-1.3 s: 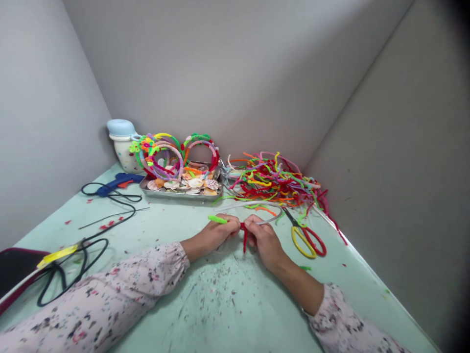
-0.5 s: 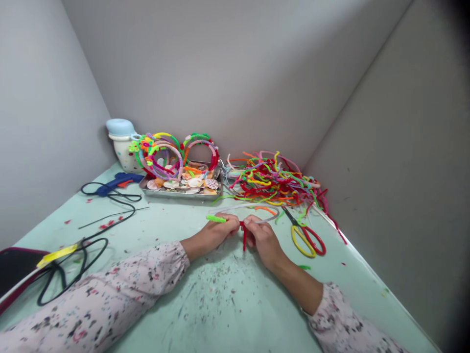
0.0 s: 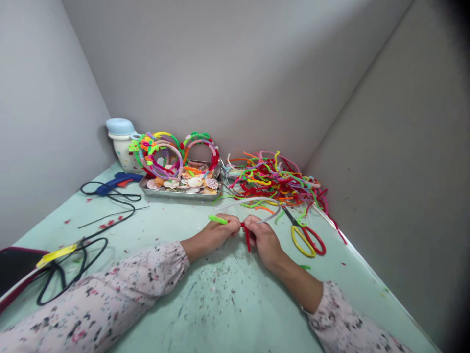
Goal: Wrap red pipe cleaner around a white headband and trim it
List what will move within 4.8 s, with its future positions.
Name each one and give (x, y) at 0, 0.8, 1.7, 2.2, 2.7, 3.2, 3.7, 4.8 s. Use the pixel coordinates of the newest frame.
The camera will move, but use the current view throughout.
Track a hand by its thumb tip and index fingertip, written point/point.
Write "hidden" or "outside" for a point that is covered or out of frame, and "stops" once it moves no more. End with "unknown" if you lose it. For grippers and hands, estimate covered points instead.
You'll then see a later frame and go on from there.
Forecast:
white headband with green-wrapped end: (280, 208) (281, 211) (281, 215) (279, 211) (279, 212) (276, 208) (269, 196) (268, 193)
right hand: (248, 221)/(249, 234) (247, 221)/(250, 232) (250, 215)/(250, 228) (248, 216)/(248, 229) (247, 216)/(245, 227) (246, 219)/(243, 219) (241, 227)/(240, 220) (241, 225)/(238, 219)

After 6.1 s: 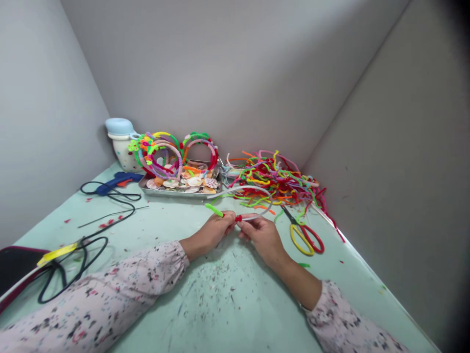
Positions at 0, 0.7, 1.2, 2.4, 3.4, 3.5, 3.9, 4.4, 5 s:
white headband with green-wrapped end: (269, 197) (269, 197) (271, 199) (278, 208) (279, 212) (280, 214) (280, 218) stops
left hand: (234, 219)/(229, 229) (232, 218)/(229, 228) (233, 218)/(229, 228) (239, 218)/(239, 234) (239, 219)/(241, 236) (239, 219)/(242, 236) (239, 220)/(242, 235) (239, 220)/(242, 237) (240, 221)/(246, 236)
right hand: (239, 221)/(237, 218) (239, 221)/(236, 217) (239, 220)/(237, 218) (242, 220)/(238, 221) (244, 221)/(240, 224) (244, 221)/(241, 226) (244, 222)/(242, 231) (244, 221)/(241, 227) (245, 221)/(244, 230)

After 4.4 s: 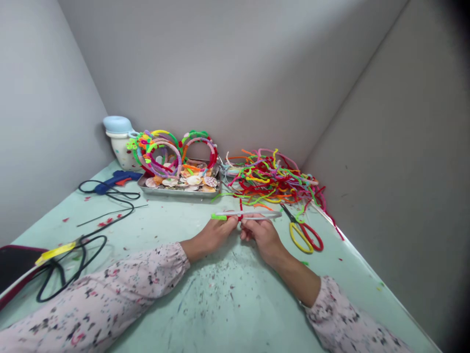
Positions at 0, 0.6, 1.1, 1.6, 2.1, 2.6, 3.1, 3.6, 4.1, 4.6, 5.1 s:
left hand: (239, 219)/(242, 236) (240, 221)/(246, 235) (237, 219)/(237, 232) (236, 217)/(230, 229) stops

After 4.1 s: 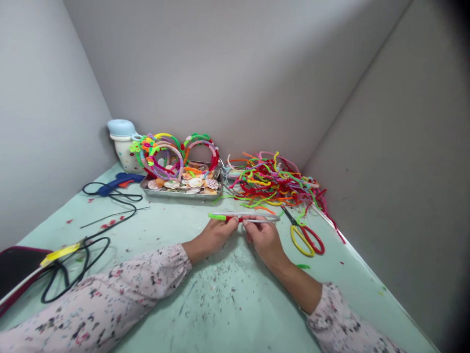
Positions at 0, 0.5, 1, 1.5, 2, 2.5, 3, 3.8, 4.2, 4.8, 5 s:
red pipe cleaner: (240, 220) (241, 222) (242, 222) (242, 225) (242, 225) (242, 226) stops
right hand: (246, 220)/(242, 220) (246, 219)/(242, 223) (246, 220)/(244, 224) (247, 220)/(245, 228) (247, 220)/(246, 230) (248, 221)/(248, 230) (248, 221)/(249, 232) stops

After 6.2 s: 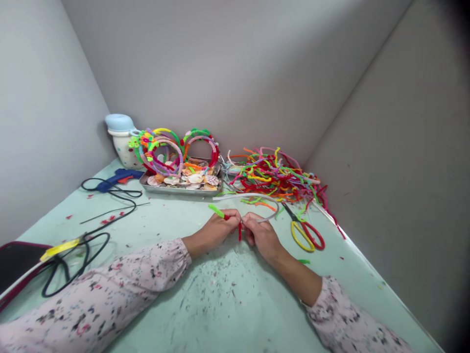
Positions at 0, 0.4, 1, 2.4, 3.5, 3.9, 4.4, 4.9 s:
white headband with green-wrapped end: (277, 205) (277, 204) (281, 206) (268, 192) (271, 194) (272, 196) (274, 202) (270, 195)
red pipe cleaner: (240, 226) (241, 225) (241, 223) (238, 219) (238, 217) (239, 216) (241, 214) (239, 212)
right hand: (245, 218)/(248, 231) (245, 218)/(248, 230) (247, 216)/(249, 228) (241, 219)/(240, 215) (241, 219)/(239, 216) (240, 217)/(239, 217) (240, 218)/(241, 219) (239, 217)/(239, 216)

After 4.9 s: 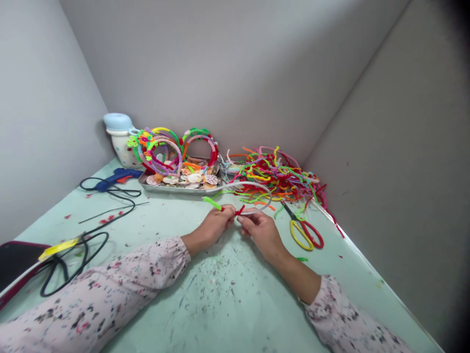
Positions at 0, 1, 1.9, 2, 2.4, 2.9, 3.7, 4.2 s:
white headband with green-wrapped end: (269, 194) (276, 204) (278, 208) (279, 209) (280, 209) (283, 215) (283, 222) (278, 225)
left hand: (233, 212)/(229, 223) (233, 219)/(230, 226) (236, 215)/(234, 227) (237, 213)/(236, 227) stops

